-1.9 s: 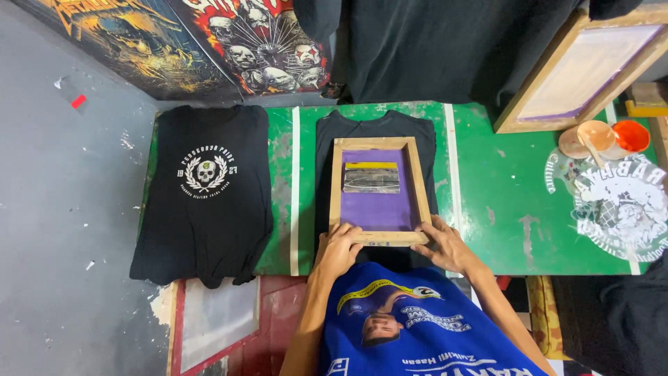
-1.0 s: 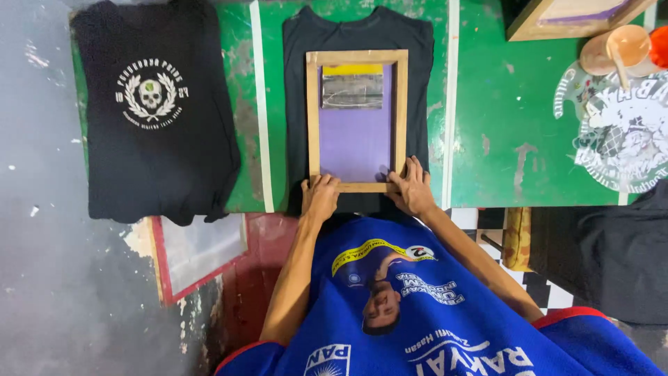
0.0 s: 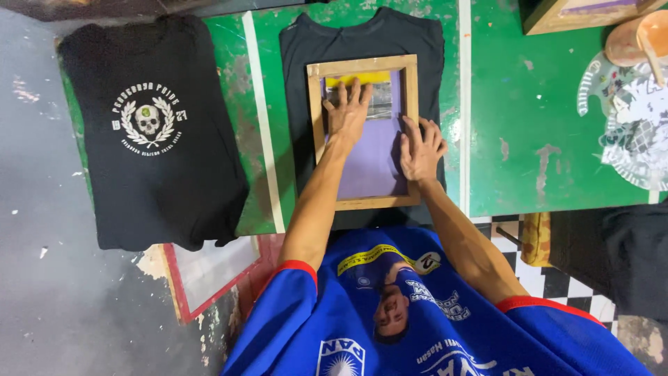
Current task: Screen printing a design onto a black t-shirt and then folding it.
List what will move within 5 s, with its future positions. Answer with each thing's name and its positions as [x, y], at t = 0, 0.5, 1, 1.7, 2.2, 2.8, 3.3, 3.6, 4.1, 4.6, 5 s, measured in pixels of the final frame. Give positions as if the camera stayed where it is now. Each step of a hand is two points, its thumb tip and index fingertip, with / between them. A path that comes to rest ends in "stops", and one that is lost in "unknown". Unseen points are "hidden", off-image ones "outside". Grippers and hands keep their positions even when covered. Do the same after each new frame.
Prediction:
small wooden screen frame with purple mesh: [364, 133] [364, 136] [365, 133] [366, 133] [366, 137] [365, 138] [367, 146] stops
yellow-edged squeegee: [360, 96] [357, 99] [362, 135] [361, 164] [361, 122] [363, 141] [365, 122] [367, 188] [364, 129] [363, 170] [362, 154]
left hand: [351, 119]/[368, 87] [355, 119]/[368, 85] [358, 150]/[369, 122] [360, 180]/[367, 151] [360, 136]/[367, 110] [362, 161]/[371, 130] [364, 137]/[373, 111] [368, 202]/[377, 175] [366, 149]/[374, 117] [365, 183]/[371, 161] [366, 177]/[372, 143]

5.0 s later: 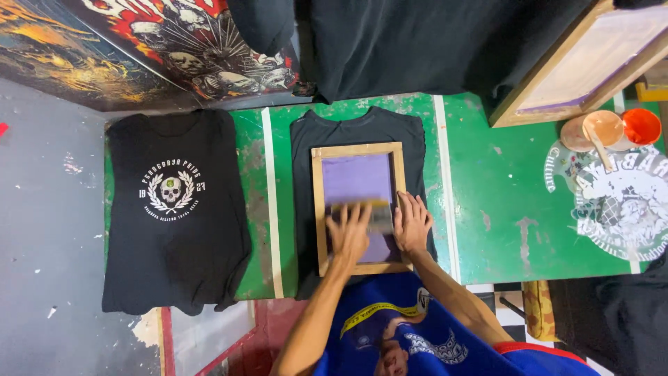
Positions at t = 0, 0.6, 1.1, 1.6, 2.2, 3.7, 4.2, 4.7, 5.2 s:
small wooden screen frame with purple mesh: [361, 209] [365, 210] [363, 207] [366, 209] [390, 212] [511, 225] [502, 215] stops
yellow-edged squeegee: [361, 217] [362, 235] [362, 196] [498, 201] stops
plain black t-shirt: [360, 201] [360, 201] [360, 201] [360, 201] [360, 201] [360, 201] [354, 204] [358, 201] [416, 270]
left hand: [364, 236]/[368, 206] [363, 247]/[371, 221] [360, 215]/[370, 188] [341, 231]/[327, 196] [354, 233]/[343, 216] [447, 234]/[418, 223] [325, 216]/[309, 208] [306, 219]/[298, 219] [337, 249]/[339, 240]
right hand: [396, 210]/[400, 193] [399, 211]/[403, 195] [398, 210]/[402, 193] [397, 225]/[414, 216] [430, 223]/[441, 217] [492, 249]/[503, 239] [396, 206]/[414, 202] [415, 213]/[417, 222] [531, 293]/[527, 289]

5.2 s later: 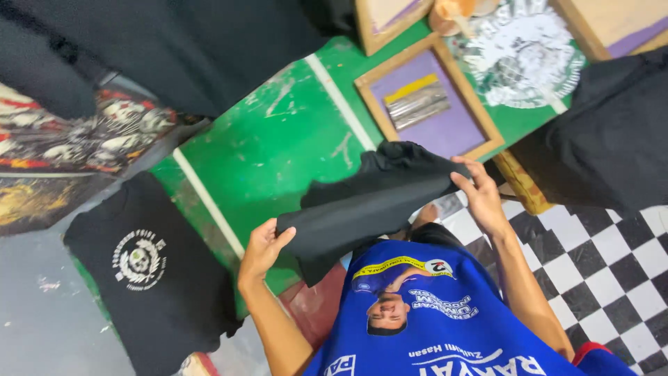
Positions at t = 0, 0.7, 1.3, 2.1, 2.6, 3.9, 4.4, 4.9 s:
plain black t-shirt: [371, 209] [579, 220] [586, 223] [578, 173] stops
left hand: [292, 232]/[291, 224] [569, 160]/[554, 156] outside [648, 157]/[638, 146] [587, 190]/[576, 176] [278, 292]/[262, 270] [202, 313]/[196, 287] [182, 310]/[187, 288]
right hand: [453, 174]/[451, 172] outside outside outside outside/[647, 185] [282, 301]/[263, 274] [213, 301]/[205, 283] [203, 296]/[205, 278]

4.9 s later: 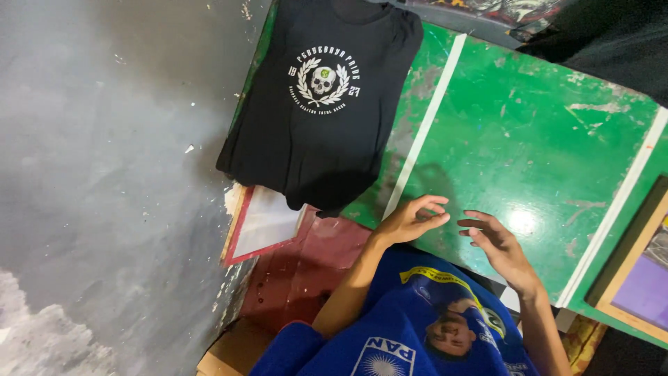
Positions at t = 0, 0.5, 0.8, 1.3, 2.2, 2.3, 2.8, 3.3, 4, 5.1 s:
pile of black t-shirts: outside outside outside outside outside outside outside outside [616, 322] [536, 232]
left hand: [446, 219]/[447, 201] [470, 233]/[473, 219] [525, 272]/[536, 265] outside outside outside outside outside outside/[612, 357] [479, 225]/[462, 217]
right hand: [470, 230]/[466, 211] [506, 254]/[505, 236] [574, 326]/[576, 309] outside outside outside outside outside outside [618, 138]/[588, 133]

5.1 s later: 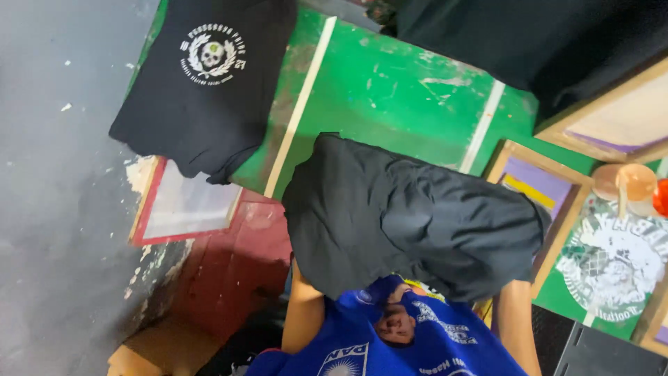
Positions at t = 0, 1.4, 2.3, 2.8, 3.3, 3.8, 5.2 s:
pile of black t-shirts: [412, 225] [214, 71] [259, 76] stops
black t-shirt with arched white lettering: hidden hidden [414, 137] [406, 145] [416, 160] [424, 173] [432, 156]
left hand: [334, 215]/[325, 209] [232, 112]/[235, 111] [354, 71]/[334, 43] [393, 170]/[377, 160] [401, 212]/[399, 206] [427, 170]/[410, 162] [386, 216]/[368, 220]
right hand: [420, 129]/[404, 125] [312, 139]/[313, 132] [489, 174]/[447, 168] [430, 257]/[402, 219] [435, 176]/[452, 175] [489, 191]/[472, 185] [442, 237]/[443, 255]

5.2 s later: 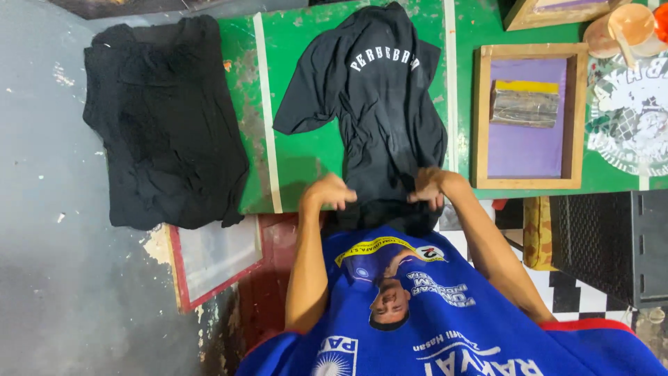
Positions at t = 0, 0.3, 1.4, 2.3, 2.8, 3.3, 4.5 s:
black t-shirt with arched white lettering: [376, 117] [370, 117] [371, 153] [386, 146] [452, 161] [409, 140] [390, 161]
left hand: [359, 196]/[347, 206] [353, 170]/[351, 149] [306, 125]/[306, 129] [340, 158]/[335, 155] [360, 205]/[356, 193] [333, 182]/[328, 177] [325, 119]/[306, 105]
right hand: [418, 194]/[430, 207] [389, 185]/[390, 159] [367, 96]/[371, 92] [425, 114]/[433, 119] [541, 126]/[539, 121] [411, 15]/[425, 7] [441, 141]/[453, 138]

